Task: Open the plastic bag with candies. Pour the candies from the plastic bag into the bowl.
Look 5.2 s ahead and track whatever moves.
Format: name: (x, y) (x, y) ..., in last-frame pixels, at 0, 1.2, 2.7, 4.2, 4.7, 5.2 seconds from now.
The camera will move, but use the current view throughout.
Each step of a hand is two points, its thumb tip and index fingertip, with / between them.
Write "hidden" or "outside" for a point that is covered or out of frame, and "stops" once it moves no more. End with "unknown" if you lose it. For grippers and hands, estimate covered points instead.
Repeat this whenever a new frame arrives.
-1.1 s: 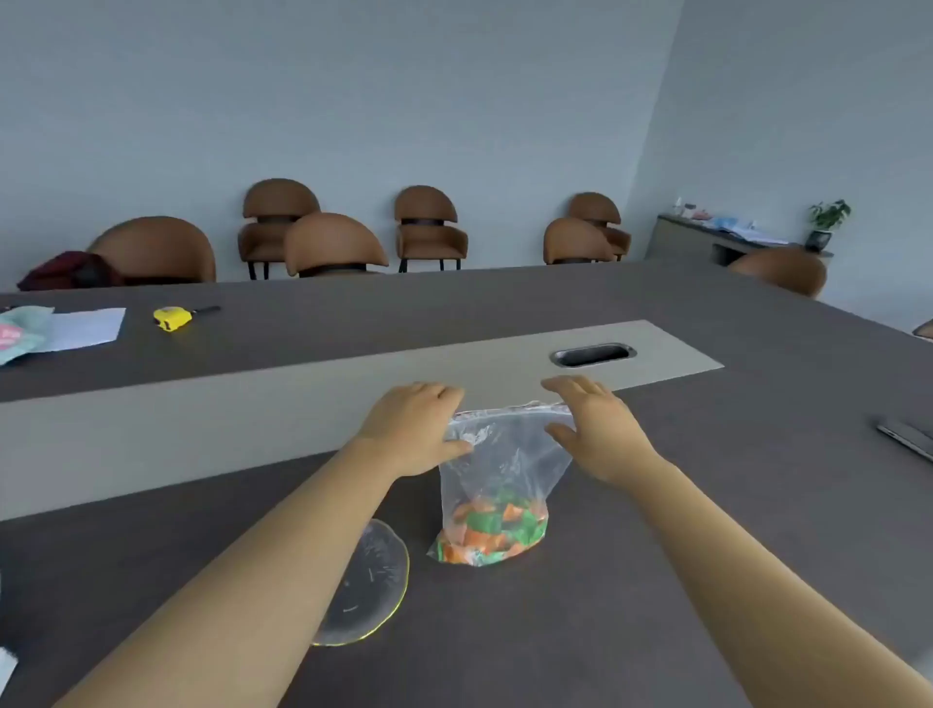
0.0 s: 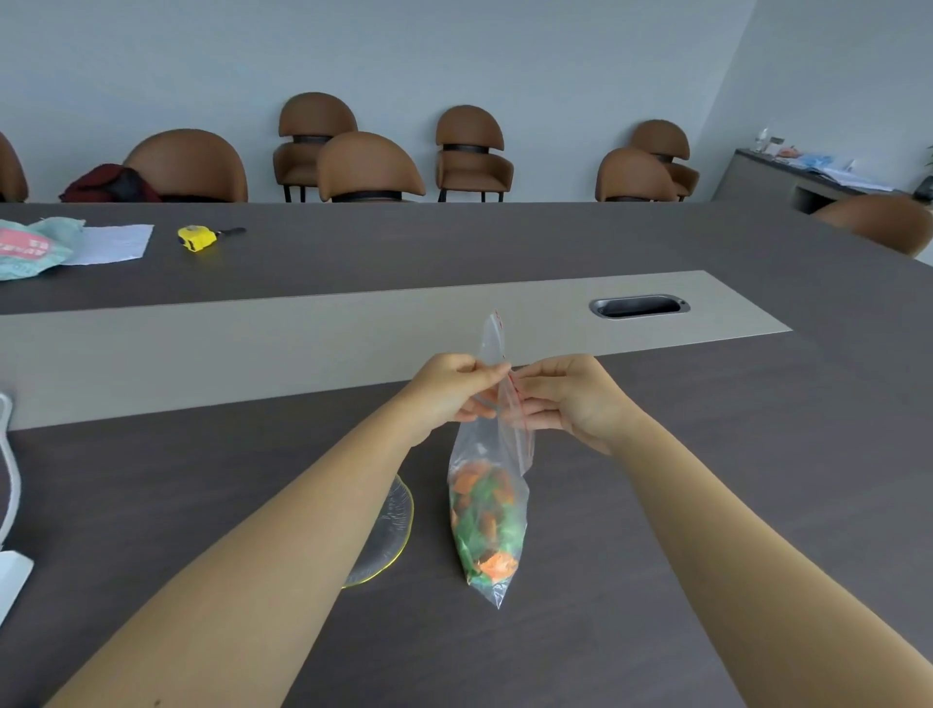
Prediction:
clear plastic zip bag: (490, 464) (478, 449) (389, 521) (337, 557) (323, 534) (324, 531)
pile of orange and green candies: (487, 523) (470, 508) (412, 603) (362, 586) (360, 540) (354, 534)
left hand: (512, 363)/(508, 387) (412, 343)/(421, 351) (366, 488)/(357, 528) (291, 590)/(318, 588) (301, 585)/(316, 566) (282, 518)/(282, 551)
right hand: (509, 386)/(501, 390) (568, 359)/(574, 367) (419, 455)/(436, 478) (375, 544)/(359, 576) (397, 566)/(391, 556) (387, 517)/(414, 530)

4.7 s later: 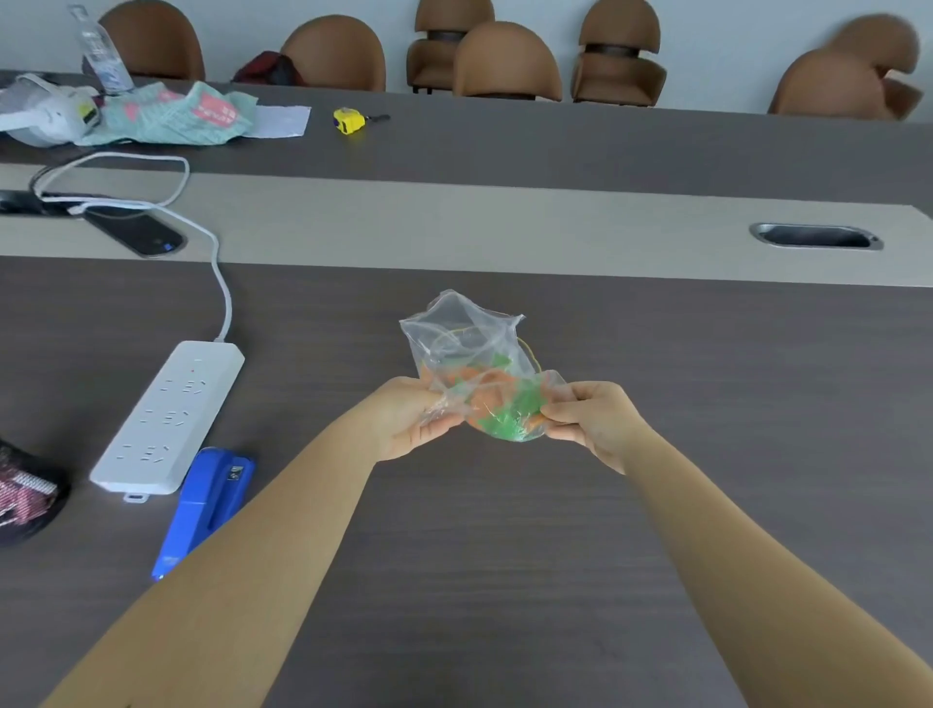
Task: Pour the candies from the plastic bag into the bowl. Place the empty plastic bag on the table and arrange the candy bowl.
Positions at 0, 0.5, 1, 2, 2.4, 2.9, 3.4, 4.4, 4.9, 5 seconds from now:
clear plastic zip bag: (481, 368) (485, 364) (483, 364) (495, 350) (488, 333) (489, 325) (488, 298) (685, 456) (717, 441) (721, 445)
pile of orange and green candies: (493, 397) (490, 389) (493, 391) (492, 384) (488, 373) (481, 378) stops
left hand: (462, 402)/(477, 389) (451, 344)/(450, 371) (456, 368)/(443, 365) (460, 328)/(448, 324) (454, 312)/(433, 307) (461, 290)/(438, 282) (462, 249)/(437, 240) (648, 537)/(638, 465) (591, 472)/(570, 412) (531, 452)/(508, 394)
right hand: (541, 410)/(532, 404) (539, 366)/(567, 378) (542, 367)/(545, 375) (547, 327)/(558, 330) (538, 314)/(547, 308) (553, 293)/(554, 285) (553, 256)/(558, 244) (720, 537)/(720, 485) (691, 489)/(695, 438) (635, 475)/(634, 433)

